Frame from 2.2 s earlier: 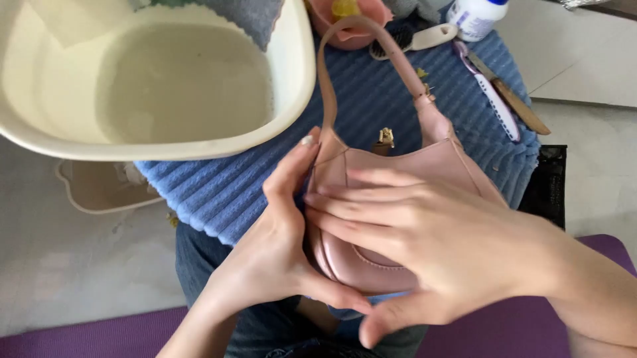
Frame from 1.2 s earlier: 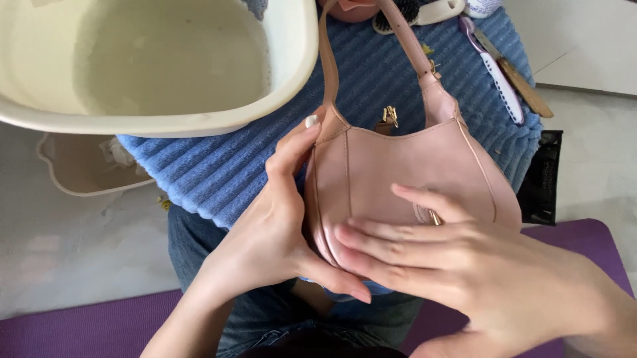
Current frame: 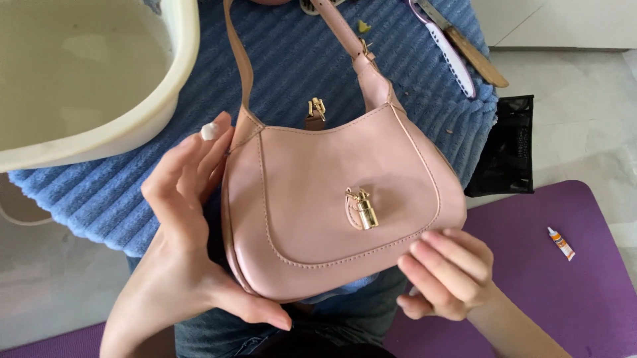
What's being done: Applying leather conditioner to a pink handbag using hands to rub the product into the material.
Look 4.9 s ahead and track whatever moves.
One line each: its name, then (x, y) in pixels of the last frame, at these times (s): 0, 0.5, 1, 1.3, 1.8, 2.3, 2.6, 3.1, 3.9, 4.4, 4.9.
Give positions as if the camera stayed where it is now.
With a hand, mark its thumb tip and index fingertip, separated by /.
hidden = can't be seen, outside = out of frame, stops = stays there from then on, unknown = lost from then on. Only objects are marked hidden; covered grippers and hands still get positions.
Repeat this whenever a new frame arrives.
left hand: (297, 324)/(197, 142) (288, 334)/(199, 137) (281, 336)/(195, 133) (291, 321)/(195, 141) (290, 318)/(198, 142) (291, 329)/(196, 143) (223, 212)/(188, 173) (274, 265)/(308, 237) (296, 286)/(241, 183) (294, 281)/(235, 182) (292, 275)/(230, 175)
right hand: (400, 301)/(403, 260) (505, 235)/(425, 173) (468, 185)/(416, 135) (445, 201)/(416, 147) (420, 124)/(365, 114) (441, 191)/(408, 146) (468, 223)/(451, 201) (390, 277)/(394, 266) (430, 176)/(402, 142) (431, 177)/(399, 131) (453, 231)/(415, 193)

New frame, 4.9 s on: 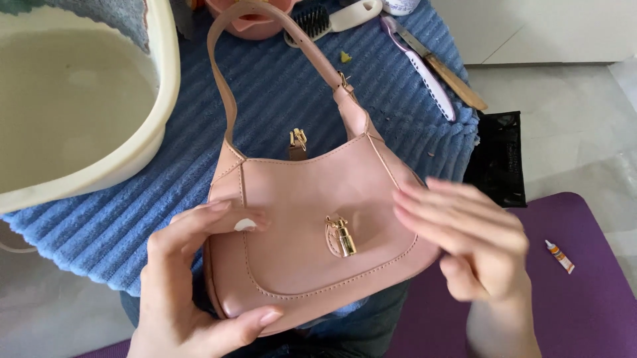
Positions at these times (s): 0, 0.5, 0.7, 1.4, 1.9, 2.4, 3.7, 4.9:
left hand: (281, 308)/(217, 211) (284, 307)/(219, 207) (288, 314)/(224, 210) (279, 322)/(212, 207) (223, 295)/(196, 199) (189, 278)/(133, 182) (210, 273)/(164, 183) (181, 305)/(165, 201)
right hand: (439, 258)/(402, 219) (449, 233)/(395, 182) (445, 238)/(420, 200) (281, 355)/(281, 307) outside/(207, 312) (230, 318)/(201, 203) (432, 185)/(384, 161) outside/(251, 314)

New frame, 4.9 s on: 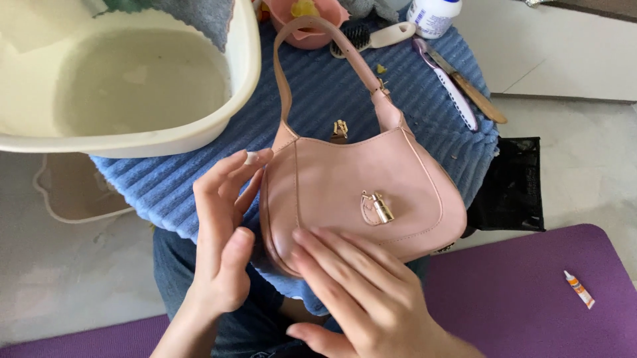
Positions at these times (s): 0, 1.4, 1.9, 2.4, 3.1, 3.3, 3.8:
pink leather handbag: (358, 201) (492, 193) (437, 169) (405, 123) (364, 146) stops
left hand: (253, 228)/(242, 153) (399, 136)/outside (477, 86)/outside (508, 33)/outside (440, 164)/(444, 90) (436, 164)/(444, 98) (437, 158)/(429, 83)

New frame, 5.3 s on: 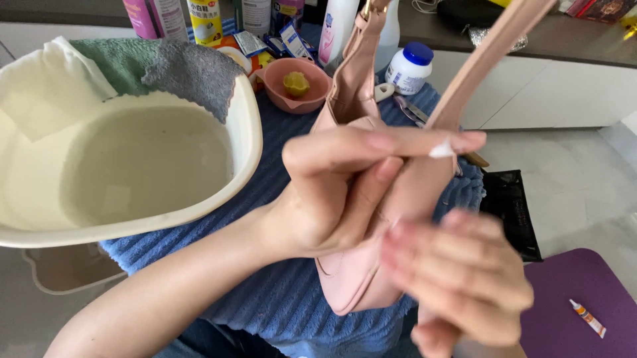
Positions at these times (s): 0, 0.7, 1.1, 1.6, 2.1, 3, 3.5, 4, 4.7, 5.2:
pink leather handbag: (376, 214) (387, 200) (372, 210) (373, 203) (377, 204) (352, 200) (373, 174) (376, 171) (354, 202) (353, 196)
left hand: (401, 162)/(374, 137) (366, 219)/(361, 136) (374, 236)/(346, 156) (381, 229)/(341, 157) (362, 171)/(318, 117) (338, 132)/(277, 72) (252, 128)/(221, 105) (254, 146)/(227, 127) (340, 97)/(288, 56) (337, 73)/(289, 29)
right hand: (431, 349)/(387, 267) (392, 306)/(375, 241) (397, 312)/(379, 255) (392, 300)/(370, 252) (396, 333)/(362, 280) (371, 337)/(349, 298) (395, 322)/(416, 272) (345, 315)/(343, 266) (380, 357)/(378, 309) (352, 323)/(343, 270)

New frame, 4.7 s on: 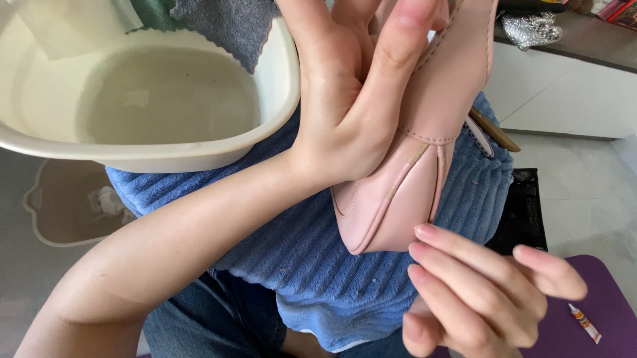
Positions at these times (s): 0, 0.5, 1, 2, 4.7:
pink leather handbag: (403, 149) (405, 141) (399, 147) (446, 153) (431, 153)
left hand: (406, 29)/outside outside outside outside (426, 32)/outside
right hand: (411, 318)/(408, 272) (375, 287)/(369, 234) (357, 282)/(347, 234) (407, 269)/(439, 279) (397, 280)/(399, 238)

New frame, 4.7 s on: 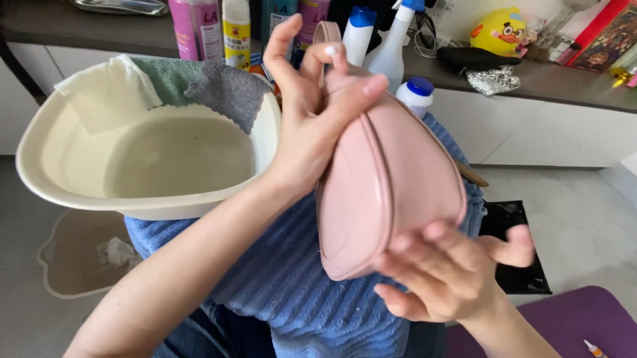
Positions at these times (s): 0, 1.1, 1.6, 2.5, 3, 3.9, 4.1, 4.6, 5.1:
pink leather handbag: (388, 179) (397, 192) (396, 188) (392, 186) (404, 186) (414, 207) (419, 215) (402, 170) (414, 194)
left hand: (371, 93)/(299, 22) (392, 115)/(321, 12) (386, 108)/(317, 12) (370, 99)/(314, 23) (374, 92)/(331, 27) (385, 184)/(327, 51) (375, 218)/(332, 67) (472, 327)/(477, 236) (449, 158)/(450, 39)
right hand: (378, 293)/(373, 252) (495, 94)/(401, 6) (508, 253)/(496, 189) (344, 285)/(346, 283) (350, 248)/(411, 238) (361, 289)/(436, 313) (361, 289)/(437, 318) (360, 275)/(419, 276) (360, 252)/(425, 249)

